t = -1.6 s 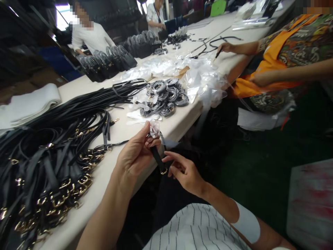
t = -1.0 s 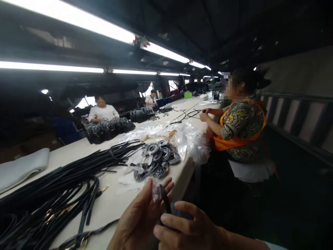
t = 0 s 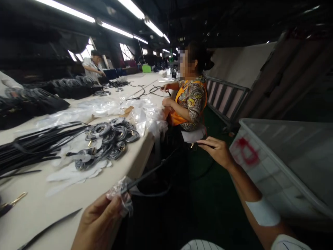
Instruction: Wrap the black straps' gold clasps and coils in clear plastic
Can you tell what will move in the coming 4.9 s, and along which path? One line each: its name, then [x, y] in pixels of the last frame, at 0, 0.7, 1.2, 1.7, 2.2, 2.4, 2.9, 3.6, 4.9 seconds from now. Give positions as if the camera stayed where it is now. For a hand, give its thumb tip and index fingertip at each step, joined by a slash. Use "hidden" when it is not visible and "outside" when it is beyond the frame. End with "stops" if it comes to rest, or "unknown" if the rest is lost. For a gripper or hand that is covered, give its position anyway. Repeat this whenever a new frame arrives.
black strap with gold clasp: [180, 150] [148, 201] [147, 205] [148, 218] [149, 212] [149, 211] [148, 214] [151, 219] [148, 221]
clear plastic sleeve: [122, 195] [134, 199] [120, 205] [129, 200] [131, 201] [132, 200] [132, 201] [134, 203] [137, 202]
left hand: [123, 203]/[123, 201] [135, 202]/[138, 204] [121, 200]/[123, 199] [128, 197]/[131, 197] [129, 196]/[133, 198] [129, 198]/[130, 200] [130, 199]/[134, 201] [133, 200]/[135, 202] [135, 200]/[140, 203]
right hand: [201, 146]/[198, 143] [149, 210]/[143, 224] [151, 210]/[143, 218] [155, 220]/[143, 213] [155, 213]/[145, 207] [155, 213]/[145, 207] [154, 214]/[145, 207] [157, 220]/[146, 213] [155, 222]/[144, 213]

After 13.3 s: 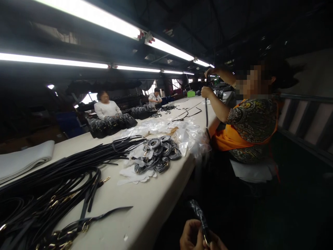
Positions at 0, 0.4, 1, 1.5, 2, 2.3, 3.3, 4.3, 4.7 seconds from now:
black strap with gold clasp: hidden [200, 232] [204, 230] [203, 241] [199, 241] [197, 246] outside outside outside
clear plastic sleeve: hidden [195, 223] [196, 219] [198, 228] [193, 223] [192, 229] outside outside [198, 238]

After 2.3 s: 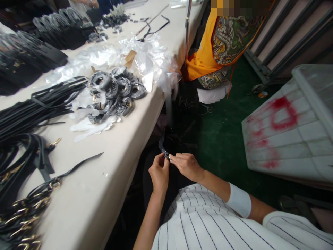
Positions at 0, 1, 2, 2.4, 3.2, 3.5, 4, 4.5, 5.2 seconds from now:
black strap with gold clasp: [168, 156] [171, 168] [174, 167] [175, 165] [173, 156] stops
clear plastic sleeve: [163, 148] [171, 157] [172, 155] [169, 150] [168, 147] [169, 146] [166, 145] [165, 143] [163, 144]
left hand: [167, 157]/[166, 155] [168, 171]/[170, 171] [173, 169]/[175, 170] [173, 169]/[176, 171] [169, 156]/[172, 156] [168, 156]/[169, 155] [170, 154]/[167, 151] [169, 154]/[169, 152] [170, 153]/[168, 149]
right hand: [171, 161]/[168, 157] [174, 177]/[172, 177] [178, 176]/[178, 180] [178, 169]/[178, 171] [171, 160]/[170, 151] [172, 158]/[170, 150] [173, 156]/[170, 152] [173, 156]/[170, 155] [172, 158]/[171, 159]

